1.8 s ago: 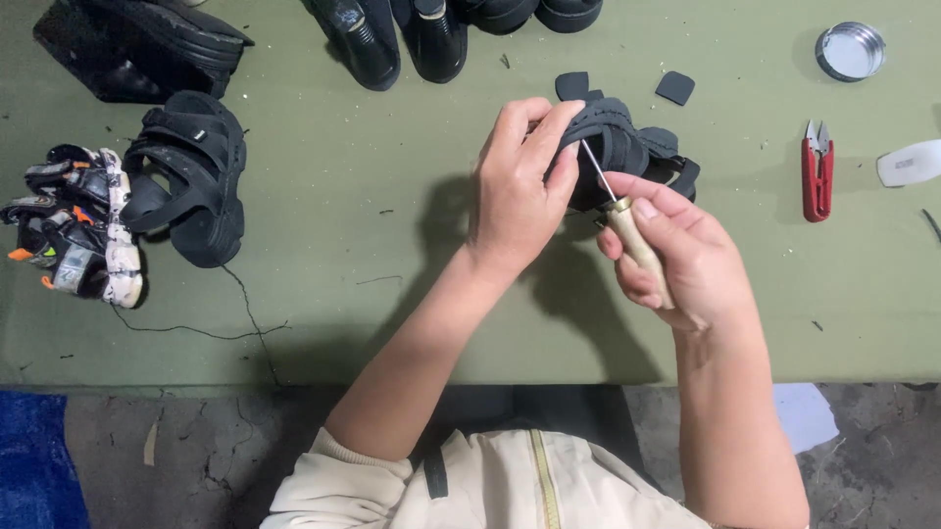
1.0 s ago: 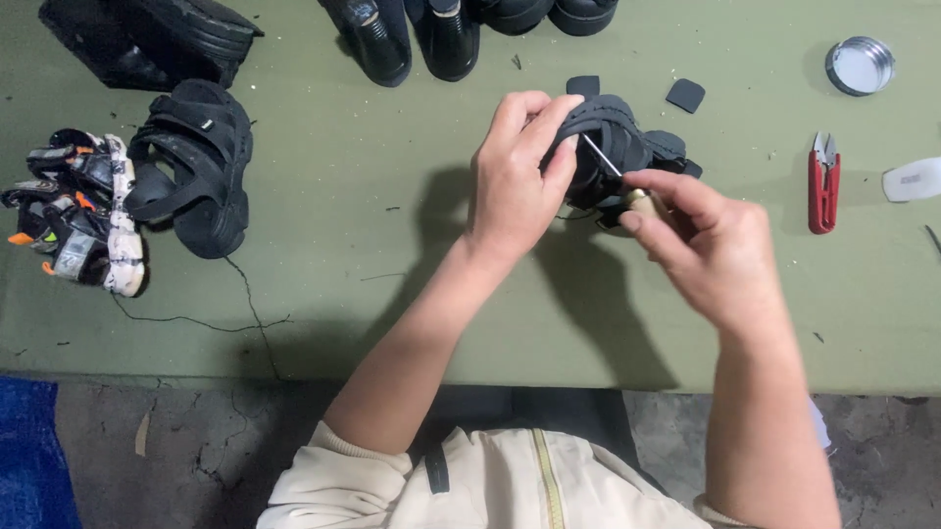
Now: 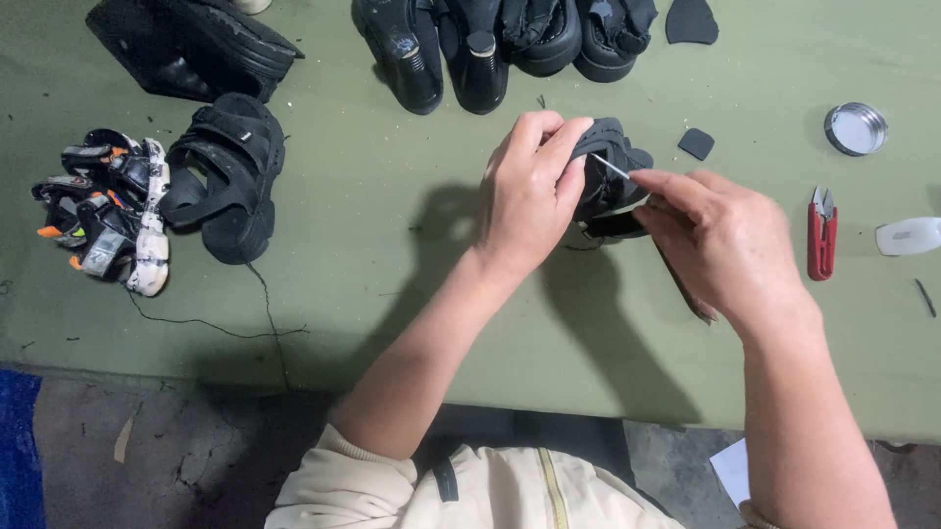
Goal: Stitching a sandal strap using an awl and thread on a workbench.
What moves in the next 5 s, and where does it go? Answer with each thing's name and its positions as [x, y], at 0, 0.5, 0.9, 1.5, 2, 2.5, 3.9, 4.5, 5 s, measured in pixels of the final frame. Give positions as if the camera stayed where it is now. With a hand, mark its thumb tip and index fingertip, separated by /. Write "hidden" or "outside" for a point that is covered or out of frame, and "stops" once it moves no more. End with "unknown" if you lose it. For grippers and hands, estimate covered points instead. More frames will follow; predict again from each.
black strapped sandal: [609, 176] [616, 178] [590, 166] [564, 164] [545, 157] [552, 185] [600, 225] [608, 225] [609, 223]
wooden-handled awl: [654, 195] [712, 155] [641, 185] [609, 150] [603, 161] [620, 190] [647, 161] [728, 120] [715, 133]
black thread: [581, 248] [581, 248] [581, 248] [581, 248] [581, 248] [581, 248] [599, 170] [662, 132] hidden
left hand: [566, 157]/[585, 123] [561, 154]/[578, 119] [557, 149]/[564, 114] [550, 152]/[541, 113] [514, 138]/[509, 108] [526, 154]/[525, 133] [554, 190]/[555, 164] stops
right hand: [645, 209]/[637, 179] [692, 151]/[691, 155] [597, 191]/[614, 164] [566, 160]/[583, 147] [575, 166]/[583, 125] [581, 189]/[598, 160] [612, 177]/[612, 182] [710, 129]/[698, 134] [694, 165]/[706, 121]

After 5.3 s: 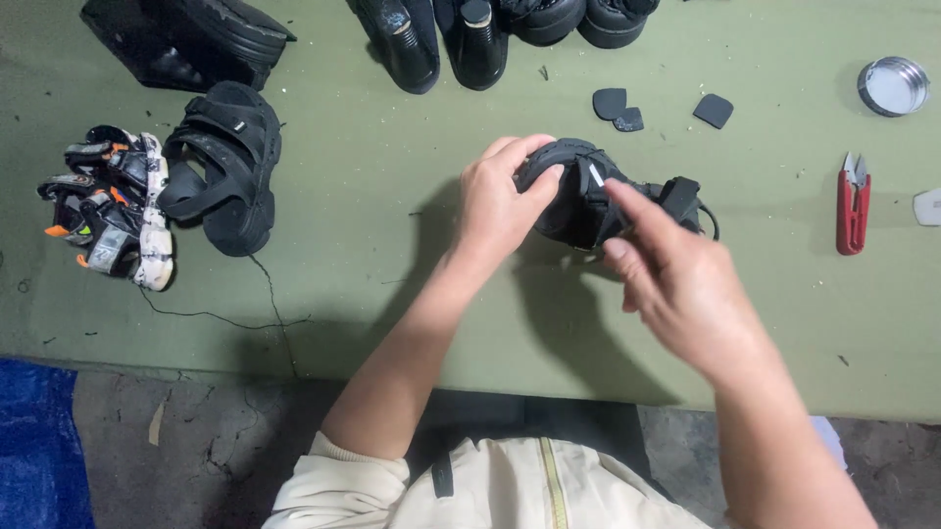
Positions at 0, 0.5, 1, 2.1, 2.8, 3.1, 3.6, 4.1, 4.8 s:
black strapped sandal: [606, 198] [618, 209] [619, 209] [622, 211] stops
wooden-handled awl: [617, 215] [580, 247] [582, 247] [587, 245] [584, 246] [585, 248] [585, 248] [583, 248] [594, 247]
left hand: [551, 171]/[551, 144] [545, 180]/[553, 141] [549, 182]/[552, 145] [555, 183]/[562, 149] [555, 184]/[562, 151] [556, 183]/[563, 149] [556, 183]/[562, 152] [553, 184]/[559, 153] [560, 197]/[571, 154]
right hand: [612, 248]/[607, 186] [573, 276]/[578, 218] [575, 268]/[578, 211] [580, 268]/[586, 209] [576, 271]/[579, 213] [578, 272]/[581, 214] [578, 270]/[582, 214] [578, 267]/[580, 214] [596, 266]/[592, 212]

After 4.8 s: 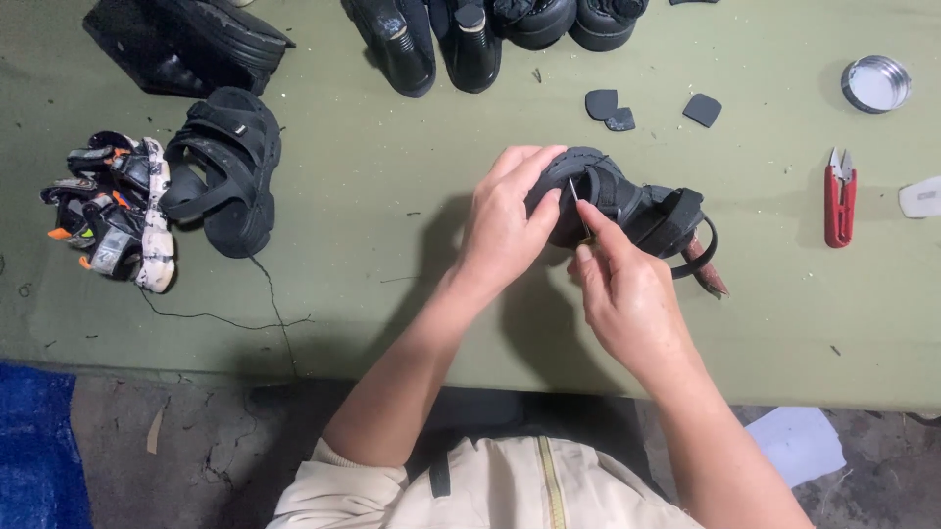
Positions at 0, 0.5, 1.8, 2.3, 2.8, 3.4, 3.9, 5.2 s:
black strapped sandal: [619, 207] [623, 207] [618, 204] [619, 213] [608, 204] [608, 219] [595, 210] [598, 210]
wooden-handled awl: [587, 238] [583, 229] [611, 255] [591, 243] [618, 246] [653, 202] [636, 191] [642, 213]
right hand: [589, 256]/[584, 204] [582, 251]/[579, 205] [623, 246]/[593, 204] [596, 270]/[586, 214] [610, 256]/[605, 223] [653, 189]/[635, 188] [638, 188]/[638, 189] [653, 216]/[655, 213]

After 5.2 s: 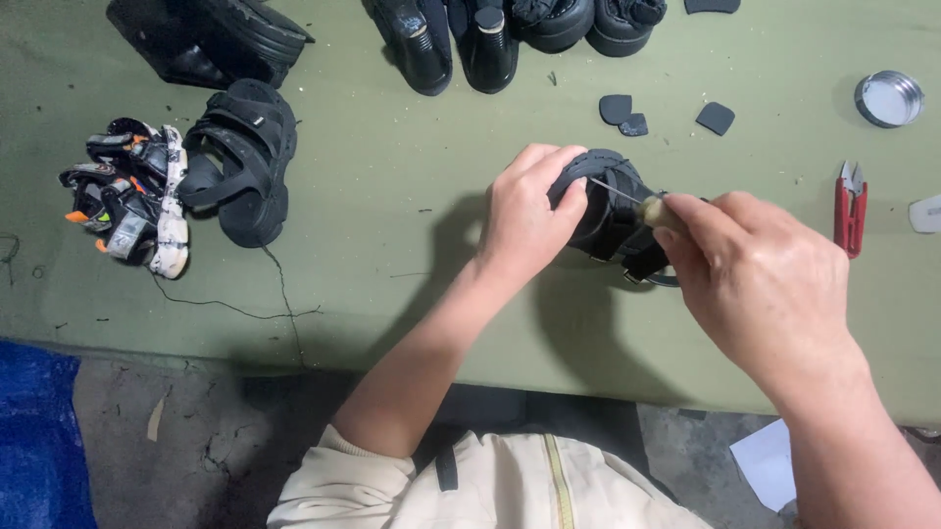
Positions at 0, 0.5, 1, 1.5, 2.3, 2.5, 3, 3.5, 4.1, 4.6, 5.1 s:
black strapped sandal: [615, 210] [621, 203] [624, 202] [620, 203] [622, 207] [624, 208] [624, 209] [625, 209] [634, 209] stops
wooden-handled awl: [660, 213] [682, 236] [650, 233] [645, 239] [642, 249] [631, 246] [622, 245] [620, 246] [615, 245] [610, 238] [618, 234]
right hand: [672, 217]/[674, 214] [683, 256]/[696, 223] [656, 247]/[662, 223] [653, 254]/[656, 227] [651, 262]/[653, 239] [642, 265]/[636, 236] [639, 266]/[627, 234] [637, 262]/[621, 235] [623, 275]/[619, 239] [612, 267]/[612, 232] [622, 259]/[622, 223]

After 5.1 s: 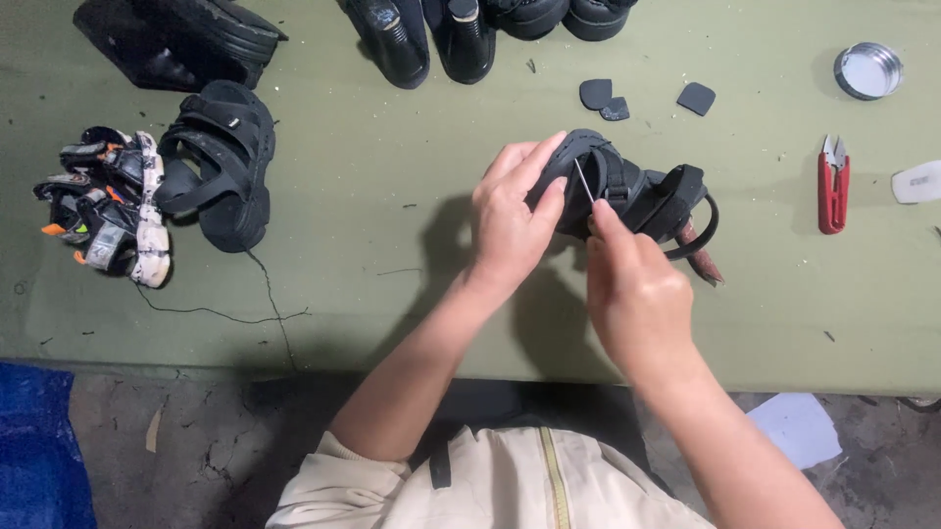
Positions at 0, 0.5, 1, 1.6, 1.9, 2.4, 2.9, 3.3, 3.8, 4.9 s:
black strapped sandal: [617, 188] [617, 182] [614, 182] [605, 184] [600, 187] [573, 183] [587, 181] [593, 181] stops
wooden-handled awl: [598, 219] [599, 225] [587, 209] [573, 224] [571, 227] [563, 242] [594, 231] [582, 222] [577, 215] [574, 222]
left hand: [558, 179]/[561, 135] [558, 176]/[560, 132] [556, 171]/[558, 127] [550, 164]/[544, 129] [544, 167]/[540, 136] [511, 152]/[506, 125] [540, 157]/[534, 124] [544, 158]/[534, 126] [545, 159]/[533, 127] [541, 164]/[530, 133]
right hand: [604, 244]/[601, 208] [604, 235]/[602, 199] [590, 234]/[591, 199] [578, 232]/[578, 193] [584, 235]/[576, 197] [569, 276]/[556, 232] [598, 249]/[590, 211] [588, 242]/[579, 200] [586, 245]/[576, 203] [581, 254]/[573, 210]

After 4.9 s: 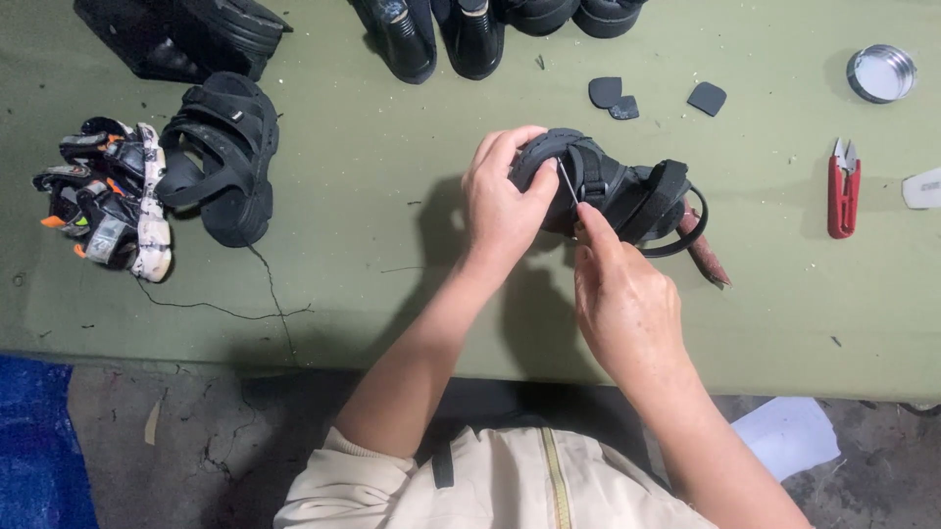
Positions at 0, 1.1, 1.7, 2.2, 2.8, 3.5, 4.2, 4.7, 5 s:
black strapped sandal: [606, 187] [616, 186] [620, 185] [620, 184] [619, 179] [609, 187] [607, 187] [626, 180] [631, 180]
wooden-handled awl: [584, 223] [593, 222] [595, 214] [593, 214] [601, 217] [572, 216] [581, 222] [619, 227] [618, 221]
left hand: [550, 163]/[540, 131] [553, 175]/[557, 133] [558, 168]/[561, 130] [561, 164]/[565, 128] [561, 163]/[566, 124] [547, 160]/[547, 129] [553, 157]/[548, 127] [569, 153]/[575, 121] [577, 151]/[585, 119]
right hand: [590, 255]/[583, 211] [593, 247]/[589, 201] [595, 243]/[592, 192] [594, 240]/[594, 198] [609, 224]/[603, 184] [568, 251]/[575, 203] [580, 249]/[577, 206] [640, 233]/[620, 207] [627, 250]/[620, 212]

